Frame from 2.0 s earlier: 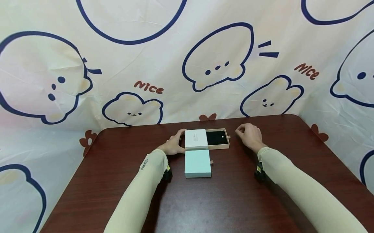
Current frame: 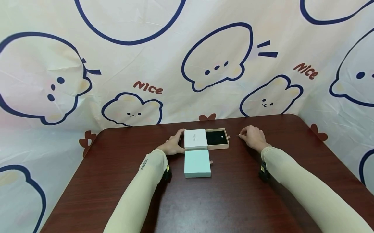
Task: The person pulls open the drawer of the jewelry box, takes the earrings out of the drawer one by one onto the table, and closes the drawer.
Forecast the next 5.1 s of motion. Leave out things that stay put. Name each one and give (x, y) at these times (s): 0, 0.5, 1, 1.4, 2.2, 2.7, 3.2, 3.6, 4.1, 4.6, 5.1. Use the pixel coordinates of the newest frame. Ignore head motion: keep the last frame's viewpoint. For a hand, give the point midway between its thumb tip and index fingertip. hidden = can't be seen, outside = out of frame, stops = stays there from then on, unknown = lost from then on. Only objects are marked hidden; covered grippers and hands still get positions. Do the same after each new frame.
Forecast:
right hand: (236, 136) (236, 135) (237, 135) (237, 135) (238, 136) (237, 135) (236, 134) (234, 133) (232, 133) (228, 134) (226, 134)

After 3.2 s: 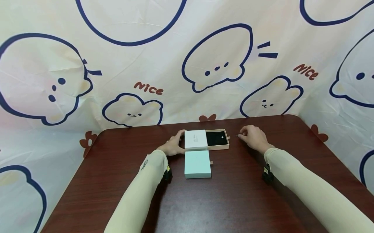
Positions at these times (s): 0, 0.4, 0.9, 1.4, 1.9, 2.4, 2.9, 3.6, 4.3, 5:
right hand: (236, 134) (234, 134) (232, 134) (228, 134) (226, 135) (224, 135) (222, 135) (219, 136) stops

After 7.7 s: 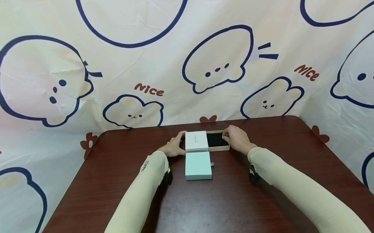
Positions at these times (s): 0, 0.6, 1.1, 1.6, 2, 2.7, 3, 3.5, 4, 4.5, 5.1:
right hand: (219, 137) (219, 136) (221, 134) (223, 133) (225, 132) (228, 130) (230, 131) (233, 132) (233, 134) stops

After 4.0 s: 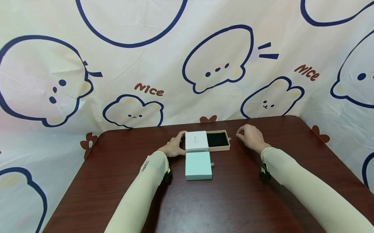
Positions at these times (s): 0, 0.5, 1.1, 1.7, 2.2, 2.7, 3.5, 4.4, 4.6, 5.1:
right hand: (233, 134) (234, 136) (234, 137) (237, 137) (239, 139) (240, 139) stops

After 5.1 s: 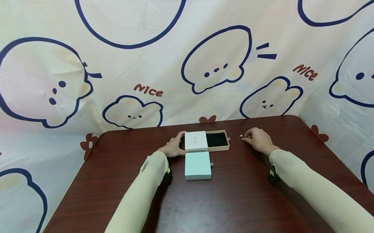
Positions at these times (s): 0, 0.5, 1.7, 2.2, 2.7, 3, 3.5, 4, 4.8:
right hand: (241, 139) (240, 138) (231, 140) (227, 140) (225, 139) stops

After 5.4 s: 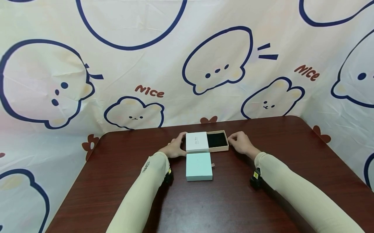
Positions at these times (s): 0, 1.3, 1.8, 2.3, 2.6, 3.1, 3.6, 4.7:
jewelry box drawer with black lining: (217, 140) (213, 141) (212, 141) (212, 141) stops
right hand: (224, 140) (220, 141) (219, 141) (218, 141) (218, 141) stops

